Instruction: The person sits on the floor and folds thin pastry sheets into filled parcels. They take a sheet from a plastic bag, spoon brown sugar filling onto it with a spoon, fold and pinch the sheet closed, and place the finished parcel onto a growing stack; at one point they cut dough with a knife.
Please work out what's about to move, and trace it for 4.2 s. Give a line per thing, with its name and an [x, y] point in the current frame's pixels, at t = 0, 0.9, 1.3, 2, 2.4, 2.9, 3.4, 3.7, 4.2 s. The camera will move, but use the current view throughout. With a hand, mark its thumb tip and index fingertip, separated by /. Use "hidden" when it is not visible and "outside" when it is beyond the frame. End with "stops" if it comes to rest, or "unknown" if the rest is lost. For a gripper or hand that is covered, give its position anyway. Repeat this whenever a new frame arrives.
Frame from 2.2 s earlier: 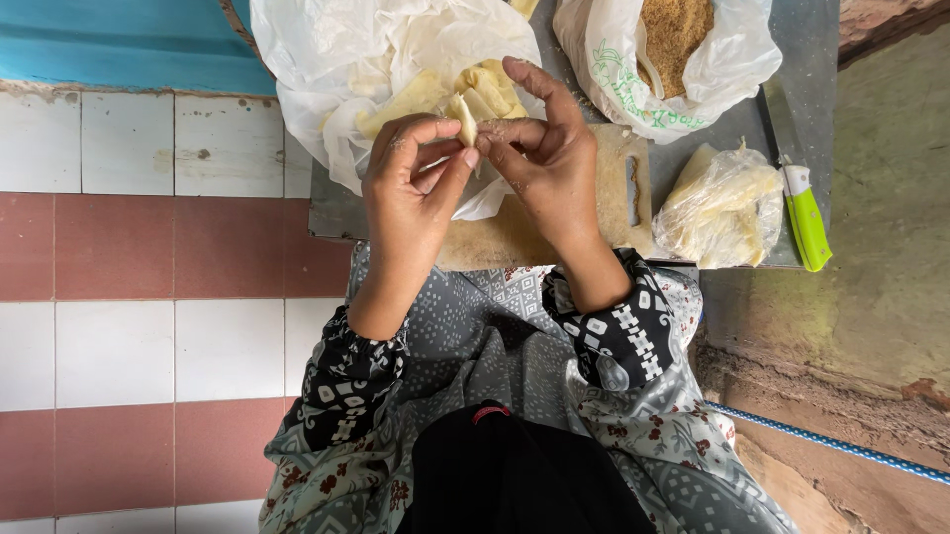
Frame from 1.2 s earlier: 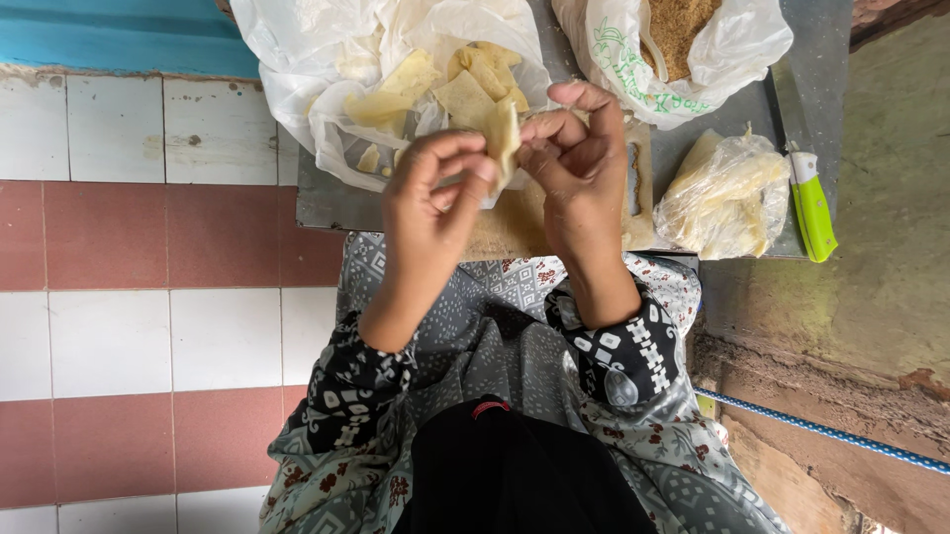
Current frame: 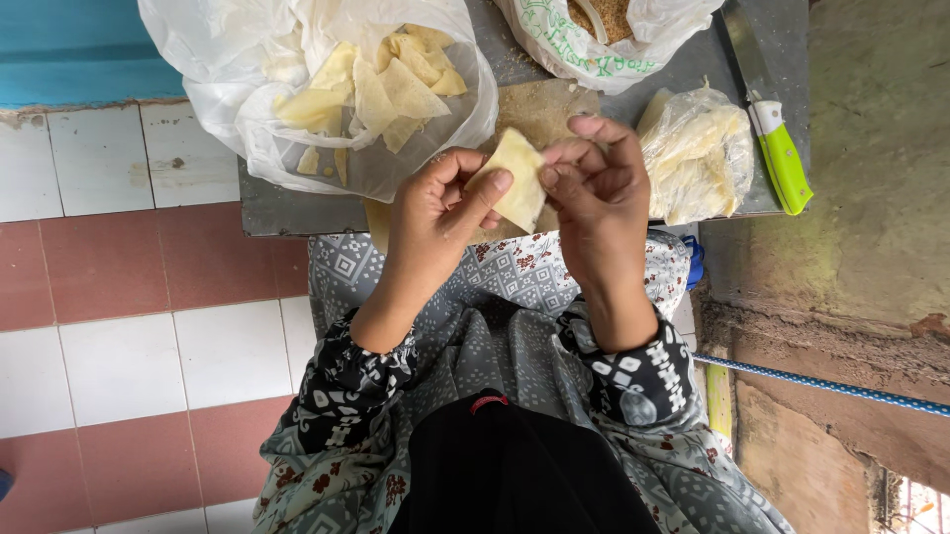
thin pale pastry sheet: [512, 178] [532, 256] [515, 296] [487, 345] [471, 356] [504, 306] [506, 307] [503, 292] [541, 295]
left hand: [502, 177]/[497, 176] [518, 268]/[514, 252] [515, 298]/[519, 263] [512, 354]/[494, 308] [498, 371]/[489, 320] [501, 332]/[491, 320] [490, 319]/[489, 307] [483, 317]/[485, 305] [363, 275]/[381, 265]
right hand: [551, 173]/[583, 125] [547, 269]/[580, 227] [540, 314]/[575, 270] [529, 345]/[555, 276] [513, 369]/[524, 294] [525, 323]/[557, 280] [524, 313]/[558, 285] [512, 316]/[547, 270] [565, 289]/[574, 256]

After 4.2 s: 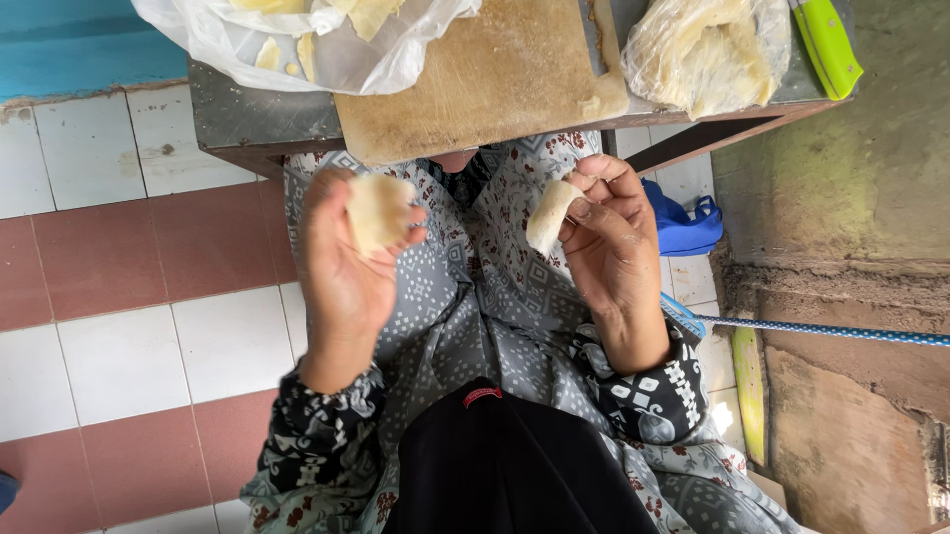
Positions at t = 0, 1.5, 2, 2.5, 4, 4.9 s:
thin pale pastry sheet: [551, 215] [539, 164] [509, 74] [504, 103] stops
thin pale pastry sheet: [380, 211] [353, 1] stops
knife with green handle: [819, 30] [819, 30] [802, 4] [810, 131] [613, 181] [605, 166]
left hand: [339, 181]/[360, 173] [543, 163]/[533, 142] [502, 66]/[491, 36] [482, 101]/[469, 68] [506, 150]/[509, 88] [516, 152]/[509, 88]
right hand: [578, 204]/[587, 162] [664, 133]/[694, 87] [815, 63]/[840, 13] [774, 171]/[838, 111] [630, 212]/[593, 174] [629, 212]/[596, 171]

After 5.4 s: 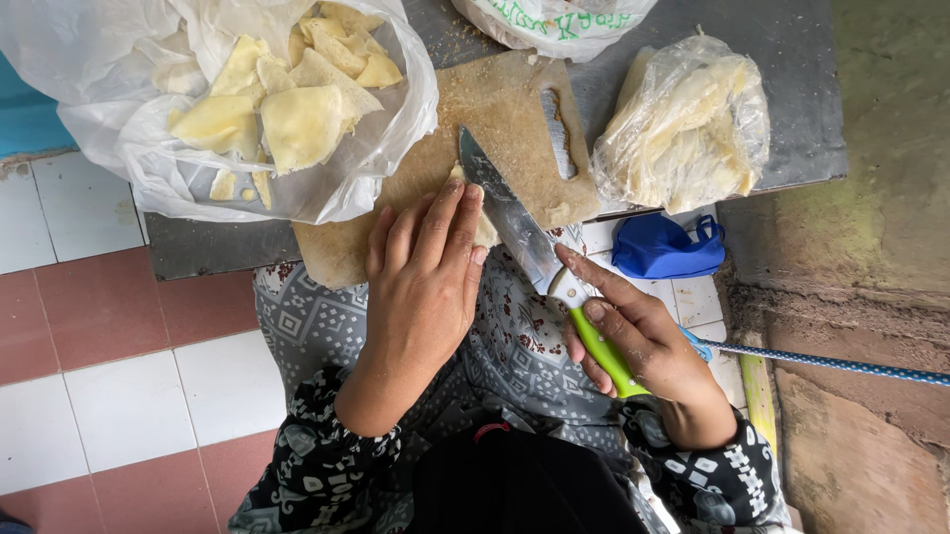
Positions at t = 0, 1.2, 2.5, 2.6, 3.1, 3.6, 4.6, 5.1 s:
thin pale pastry sheet: [473, 211] [480, 208] [480, 208] [480, 208] [480, 208] [483, 196] [495, 217] [482, 342]
knife with green handle: [568, 288] [576, 295] [700, 299] [803, 245] [775, 84] stops
left hand: [484, 250]/[474, 190] [293, 241]/[265, 245] [467, 215]/[446, 166] [463, 207]/[439, 174] [462, 200]/[441, 182] [480, 188]/[470, 170] [487, 202]/[492, 171] [480, 346]/[483, 307]
right hand: [593, 308]/[563, 257] [599, 318]/[575, 257] [726, 319]/[711, 249] [790, 276]/[821, 208] [782, 114]/[793, 71] [508, 205]/[505, 186] [837, 95]/[846, 107] [517, 336]/[516, 296]

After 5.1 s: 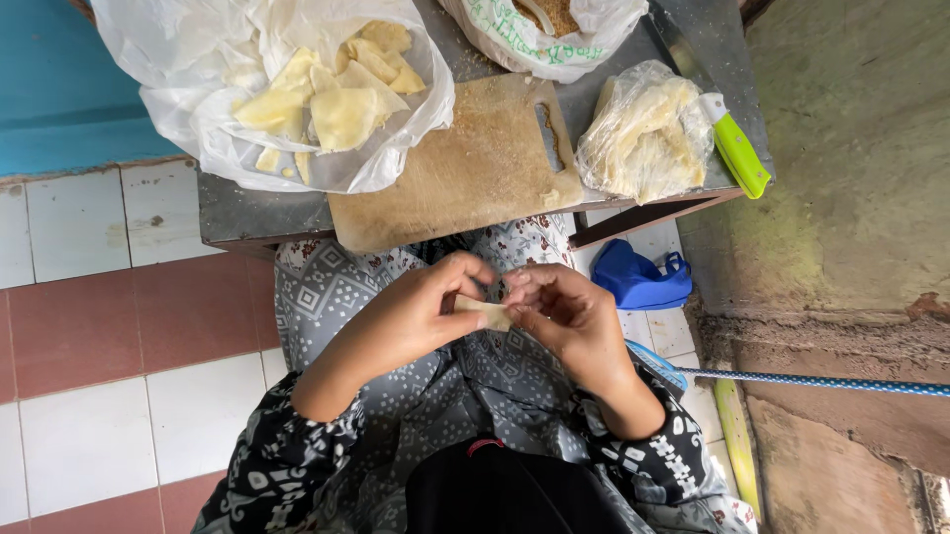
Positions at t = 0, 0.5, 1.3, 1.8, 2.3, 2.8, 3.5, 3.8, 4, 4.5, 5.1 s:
thin pale pastry sheet: [484, 313] [553, 195] [465, 182] [472, 175] [486, 178] stops
cream plastic spoon: [537, 15] [537, 15] [537, 15] [537, 15] outside outside [584, 33] [543, 158] [528, 172] [502, 171] outside
left hand: [483, 314]/[485, 282] [532, 181]/[531, 174] [459, 173]/[445, 147] [459, 183]/[445, 173] [489, 173]/[478, 152] [463, 169]/[457, 152] [457, 188]/[447, 189] [455, 186]/[449, 187] [457, 185]/[450, 186] [469, 186]/[464, 186] [465, 189]/[467, 183]
right hand: [515, 310]/[513, 273] [580, 231]/[561, 194] [509, 183]/[465, 140] [512, 182]/[471, 134] [544, 32]/[564, 3] outside [673, 13]/[664, 13] [617, 133]/[609, 131] [591, 160]/[584, 157] [544, 221]/[534, 196] outside

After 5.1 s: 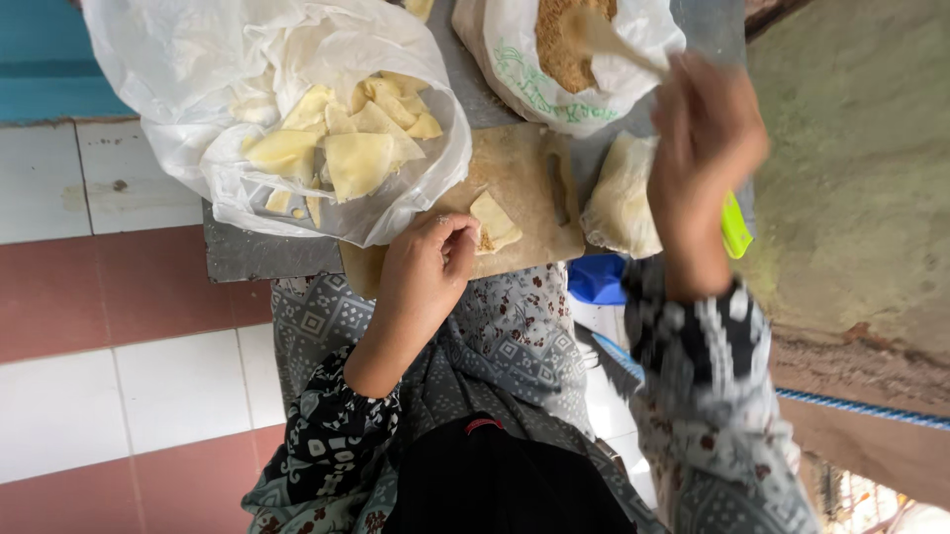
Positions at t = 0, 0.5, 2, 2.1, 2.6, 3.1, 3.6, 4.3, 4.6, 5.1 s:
cream plastic spoon: [612, 43] [592, 40] stops
left hand: [470, 234]/[471, 227] [474, 242]/[466, 238] [474, 247]/[470, 233] [474, 249]/[473, 233] [473, 253]/[478, 234] [477, 268]/[476, 240] [475, 257]/[472, 240] [468, 247]/[468, 234] [474, 231]/[461, 228] [471, 236]/[469, 222]
right hand: [669, 76]/[671, 61] [509, 244]/[526, 241] [502, 255]/[517, 235] [501, 255]/[517, 236] [509, 259]/[515, 234] [502, 266]/[494, 238] [495, 262]/[500, 242] [494, 253]/[490, 228] [494, 232]/[498, 224] [498, 238]/[500, 218]

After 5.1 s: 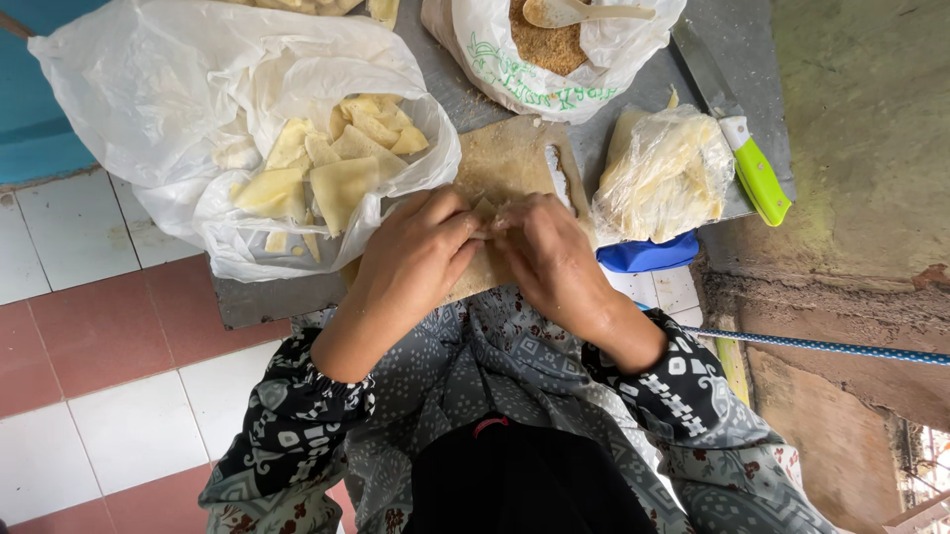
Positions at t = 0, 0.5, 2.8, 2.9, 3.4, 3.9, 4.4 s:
thin pale pastry sheet: [343, 191] [343, 191] [343, 191] [343, 191] [336, 171] [570, 145] [453, 240]
left hand: [475, 243]/[471, 229] [477, 241]/[475, 204] [69, 418]/[107, 375] [34, 440]/[67, 396] outside [87, 425]/[120, 399] [303, 281]/[294, 261]

